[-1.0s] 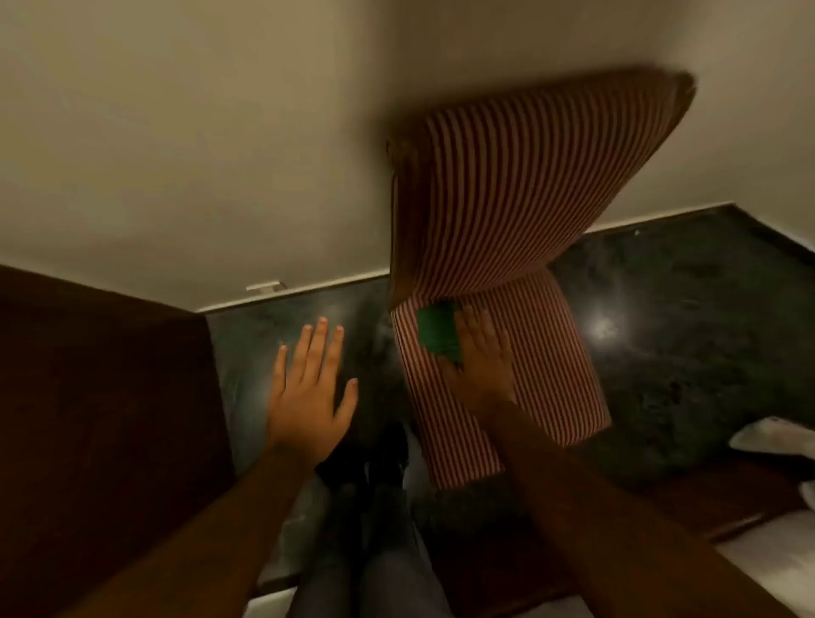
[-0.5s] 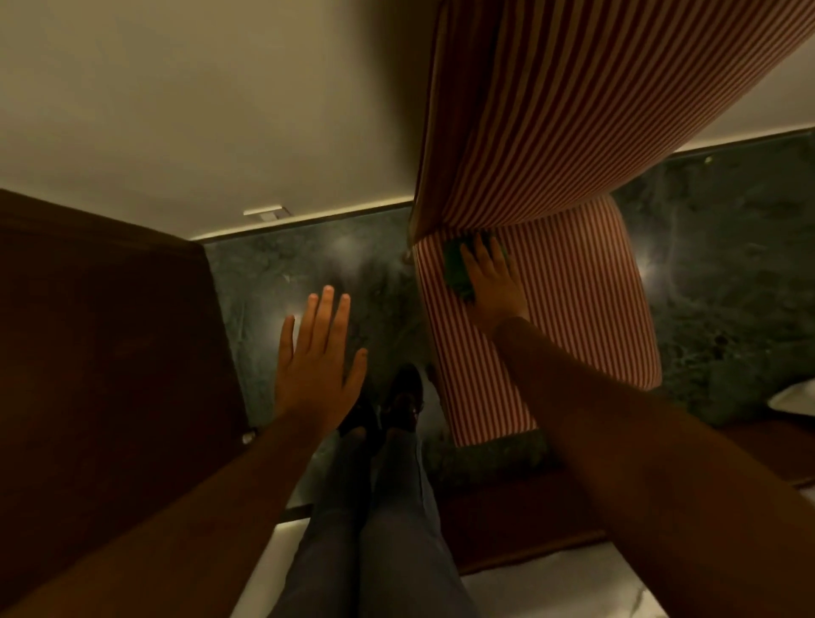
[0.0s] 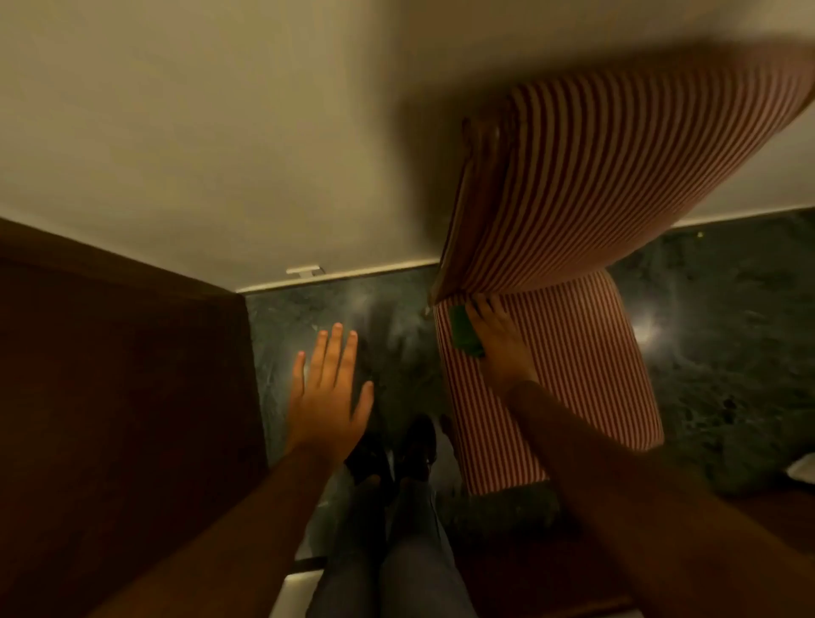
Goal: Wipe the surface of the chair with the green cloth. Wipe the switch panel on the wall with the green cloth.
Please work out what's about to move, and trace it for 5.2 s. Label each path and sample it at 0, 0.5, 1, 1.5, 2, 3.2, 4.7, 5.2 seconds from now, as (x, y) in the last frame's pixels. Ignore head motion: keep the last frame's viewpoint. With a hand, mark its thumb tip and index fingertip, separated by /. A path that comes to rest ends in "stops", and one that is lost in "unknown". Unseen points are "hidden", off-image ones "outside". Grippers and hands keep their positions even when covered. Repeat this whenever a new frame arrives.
green cloth: (469, 329) (376, 171) hidden hidden hidden hidden hidden hidden
left hand: (365, 379)/(344, 330) (172, 205)/(36, 53) unknown
right hand: (486, 349)/(474, 297) (425, 238)/(376, 77) unknown

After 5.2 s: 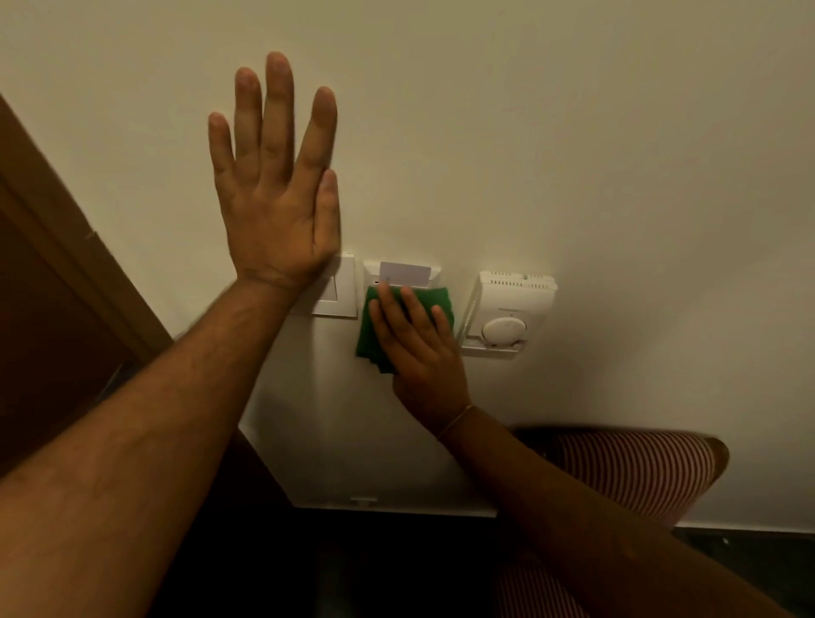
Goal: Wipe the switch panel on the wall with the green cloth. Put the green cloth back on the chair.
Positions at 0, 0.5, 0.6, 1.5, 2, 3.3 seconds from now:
green cloth: (400, 326) (356, 315) (363, 323) (390, 332) (412, 394) (544, 610)
left hand: (322, 167)/(296, 84) (316, 164)/(285, 80) (318, 164)/(287, 80) (320, 165)/(294, 84) (319, 157)/(294, 77) (464, 606)/(444, 572)
right hand: (399, 334)/(384, 292) (374, 323)/(336, 280) (378, 331)/(336, 290) (392, 339)/(365, 305) (420, 411)/(386, 375) outside/(533, 579)

